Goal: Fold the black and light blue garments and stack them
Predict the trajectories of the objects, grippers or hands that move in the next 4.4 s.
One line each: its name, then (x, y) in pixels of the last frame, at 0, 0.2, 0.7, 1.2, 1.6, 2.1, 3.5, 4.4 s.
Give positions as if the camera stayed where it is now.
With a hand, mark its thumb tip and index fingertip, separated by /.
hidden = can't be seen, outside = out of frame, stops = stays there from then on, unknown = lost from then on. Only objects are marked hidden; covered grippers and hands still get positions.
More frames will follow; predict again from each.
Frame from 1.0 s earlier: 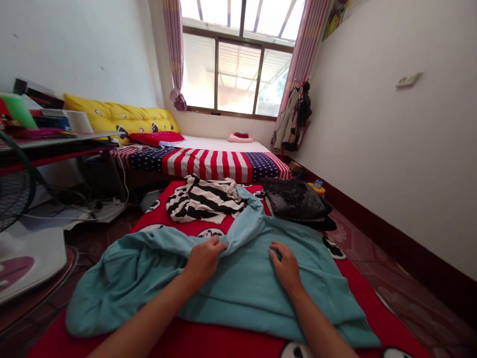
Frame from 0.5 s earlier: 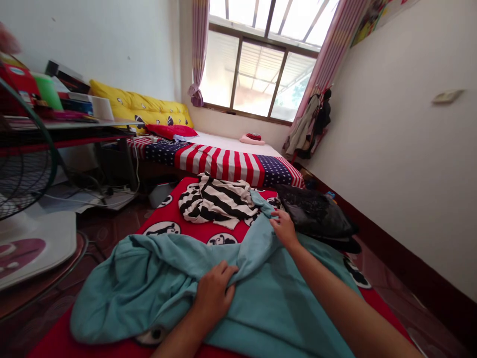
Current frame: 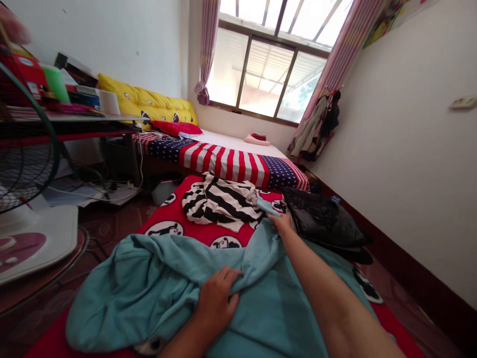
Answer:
light blue hoodie: (231, 293) (236, 296) (239, 309) (238, 301) (233, 304) (233, 307) (237, 310) (241, 302)
left hand: (233, 291)/(243, 275) (232, 288)/(236, 262) (227, 292)/(241, 271) (230, 295)/(252, 286) (220, 272)/(230, 261) (220, 270)/(228, 261) (209, 247)/(217, 246) (240, 281)/(238, 267)
right hand: (270, 205)/(270, 205) (294, 202)/(290, 205) (356, 329)/(343, 319) (338, 267)/(338, 256) (386, 296)/(374, 285) (334, 319)/(326, 309) (283, 332)/(262, 301) (309, 327)/(294, 308)

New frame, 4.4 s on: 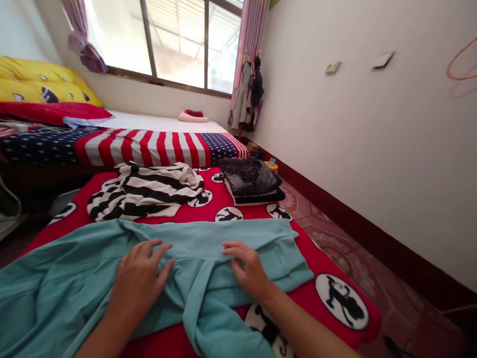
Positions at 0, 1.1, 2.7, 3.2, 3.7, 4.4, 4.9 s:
light blue hoodie: (175, 273) (175, 275) (168, 283) (170, 277) (173, 281) (169, 279) (170, 276)
left hand: (174, 257)/(172, 247) (177, 247)/(191, 235) (165, 264)/(172, 260) (172, 276)/(172, 259) (165, 287)/(173, 254) (154, 270)/(158, 272) (167, 242)/(165, 247)
right hand: (237, 260)/(223, 254) (282, 217)/(275, 213) (271, 266)/(263, 250) (290, 251)/(290, 238) (305, 256)/(305, 252) (305, 269)/(311, 281) (282, 226)/(286, 229)

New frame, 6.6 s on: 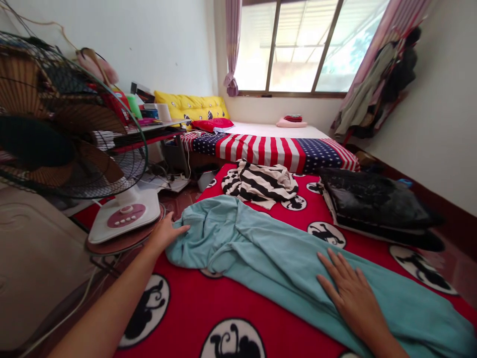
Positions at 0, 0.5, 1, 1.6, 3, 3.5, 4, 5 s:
light blue hoodie: (279, 257) (294, 263) (317, 282) (324, 282) (322, 283) (323, 281) stops
left hand: (190, 225)/(177, 213) (224, 199)/(231, 200) (288, 247)/(289, 251) (299, 256)/(292, 268) (259, 274)/(256, 266) (256, 265)/(237, 265) (271, 223)/(267, 213) (267, 238)/(269, 223)
right hand: (320, 277)/(318, 255) (320, 276)/(318, 255) (325, 274)/(321, 261) (303, 277)/(299, 270) (310, 271)/(308, 264) (308, 278)/(299, 269) (309, 279)/(299, 270) (315, 270)/(307, 266)

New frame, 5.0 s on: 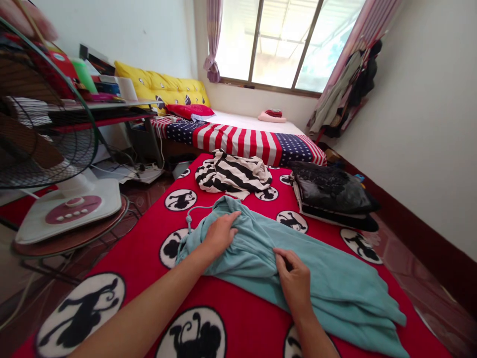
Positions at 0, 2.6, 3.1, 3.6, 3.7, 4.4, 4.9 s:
light blue hoodie: (283, 262) (273, 250) (225, 244) (237, 245) (237, 245) (237, 241) (232, 245)
left hand: (238, 227)/(240, 213) (251, 234)/(251, 215) (198, 200)/(198, 190) (219, 222)/(217, 210) (213, 221)/(208, 209) (210, 233)/(208, 221) (211, 218)/(214, 209)

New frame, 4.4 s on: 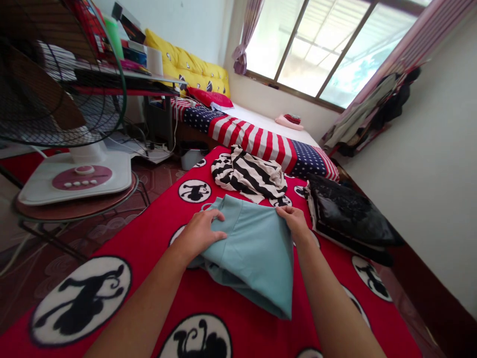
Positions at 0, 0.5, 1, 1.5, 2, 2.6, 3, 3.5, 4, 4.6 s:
light blue hoodie: (250, 249) (248, 254) (249, 250) (251, 246) (297, 215) (282, 259) (278, 256) (273, 258) (274, 257) (277, 259)
left hand: (224, 234)/(223, 221) (231, 221)/(235, 211) (184, 196)/(183, 190) (182, 198)/(183, 193) (191, 202)/(192, 196) (253, 240)/(257, 237) (252, 251)/(257, 243) (245, 233)/(241, 224) (244, 235)/(239, 227) (246, 238)/(240, 229)
right hand: (273, 208)/(273, 215) (255, 211)/(256, 201) (215, 230)/(229, 213) (212, 243)/(211, 232) (342, 234)/(341, 227) (337, 229)/(337, 217) (300, 218)/(302, 219) (281, 210)/(285, 196) (261, 233)/(266, 216) (340, 266)/(338, 258)

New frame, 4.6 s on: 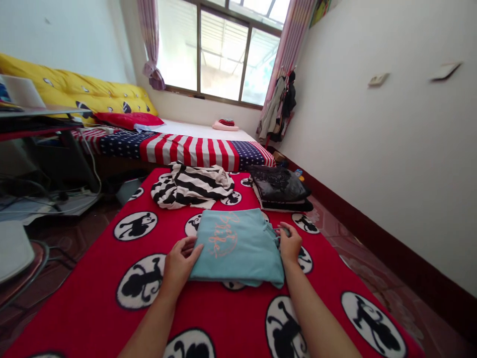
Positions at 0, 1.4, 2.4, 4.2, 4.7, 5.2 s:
light blue hoodie: (237, 247) (235, 246) (235, 247) (268, 260) (277, 206) (283, 175)
left hand: (202, 244)/(196, 239) (245, 229)/(242, 226) (243, 233)/(240, 230) (229, 225)/(231, 223) (230, 232)/(234, 229) (232, 233)/(237, 232)
right hand: (281, 227)/(280, 222) (244, 232)/(242, 224) (247, 234)/(244, 229) (274, 243)/(275, 239) unknown

